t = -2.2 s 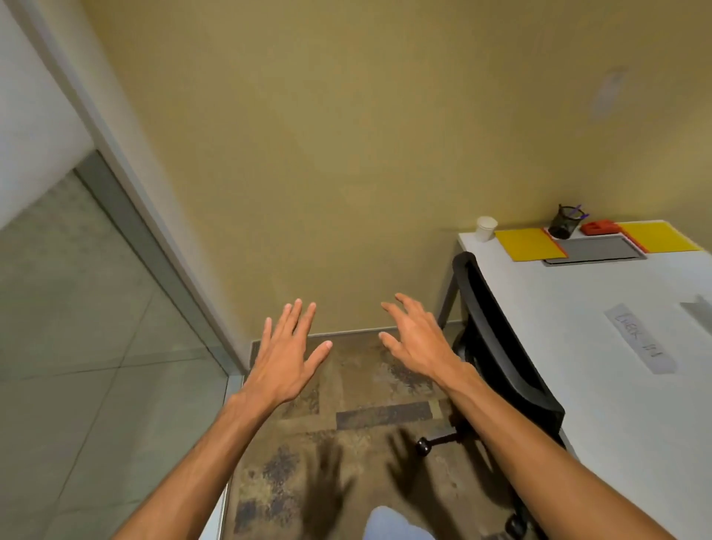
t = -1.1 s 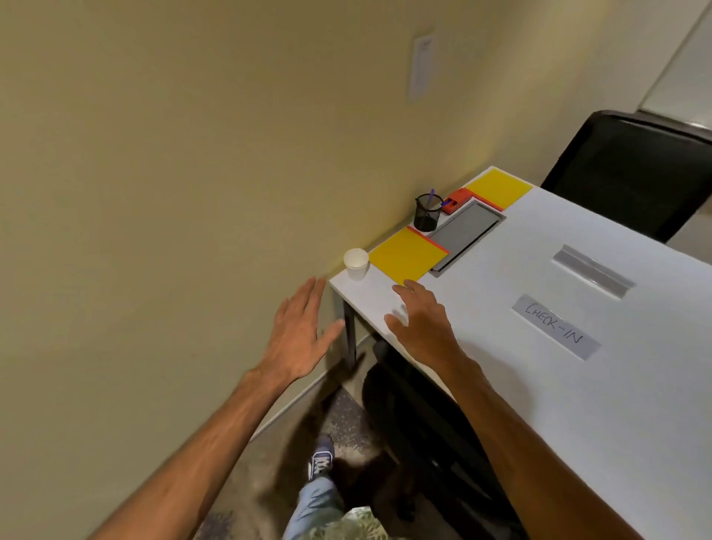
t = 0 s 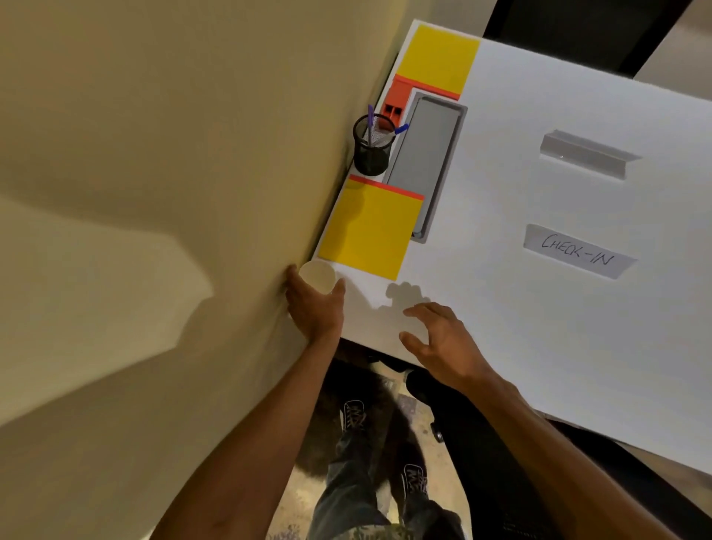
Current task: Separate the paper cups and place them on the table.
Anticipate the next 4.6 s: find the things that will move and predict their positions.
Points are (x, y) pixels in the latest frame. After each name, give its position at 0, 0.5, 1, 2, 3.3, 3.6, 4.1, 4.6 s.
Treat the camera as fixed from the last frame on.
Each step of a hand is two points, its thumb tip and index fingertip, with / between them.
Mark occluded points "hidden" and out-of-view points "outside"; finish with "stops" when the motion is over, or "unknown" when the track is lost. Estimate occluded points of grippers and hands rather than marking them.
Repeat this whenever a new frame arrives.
white paper cup: (319, 282) (360, 273) (583, 386) outside outside (699, 279) (693, 283) (694, 285)
white paper cup: (317, 276) (360, 267) (577, 361) outside outside outside outside outside
left hand: (343, 280)/(291, 269) (394, 275)/(348, 253) (632, 404)/(575, 329) outside outside outside outside outside
right hand: (403, 330)/(406, 308) (425, 321)/(429, 298) (553, 395)/(602, 345) outside (705, 303)/outside (687, 301)/(703, 268) (681, 306)/(698, 271) outside

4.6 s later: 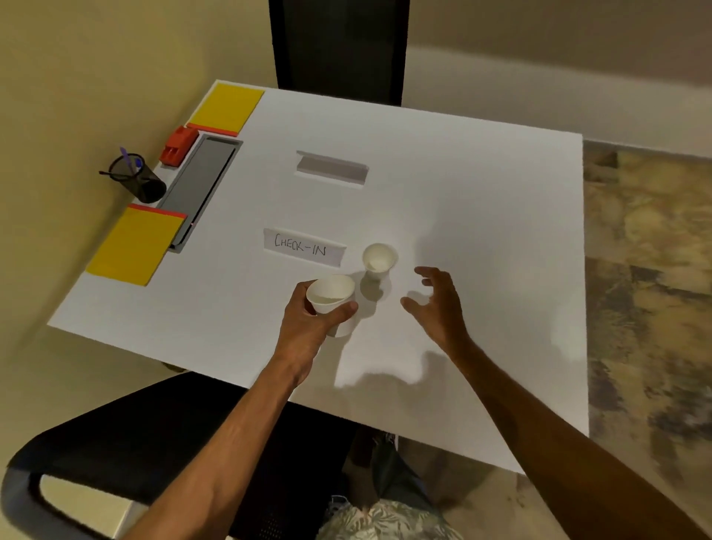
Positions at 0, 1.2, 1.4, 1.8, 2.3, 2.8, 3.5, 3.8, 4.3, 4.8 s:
white paper cup: (332, 298) (648, 539) outside outside outside outside outside outside outside outside
left hand: (356, 305)/(330, 283) outside/(647, 492) outside outside outside outside outside outside outside outside
right hand: (401, 302)/(417, 272) outside outside outside outside outside outside outside outside outside

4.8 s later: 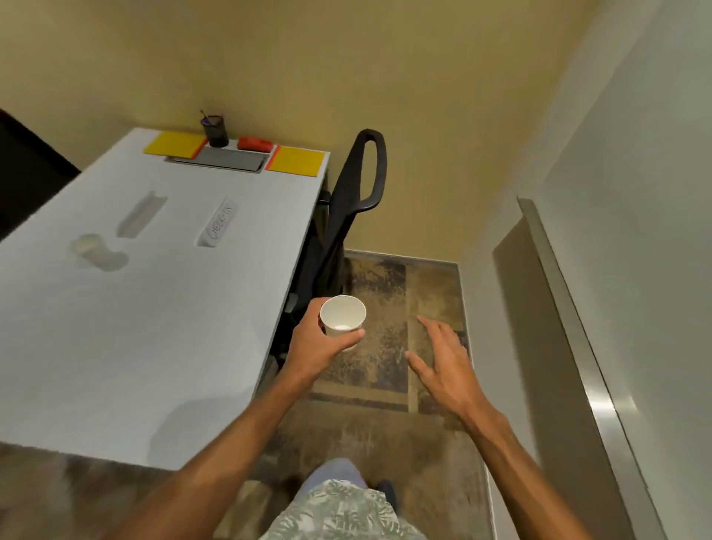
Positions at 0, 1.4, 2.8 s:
white paper cup: (343, 317) (198, 217) (187, 245)
left hand: (365, 334)/(339, 302) (216, 205)/(183, 202) (187, 255)/(151, 273)
right hand: (408, 351)/(421, 317) (200, 227)/(194, 208) (202, 252)/(205, 239)

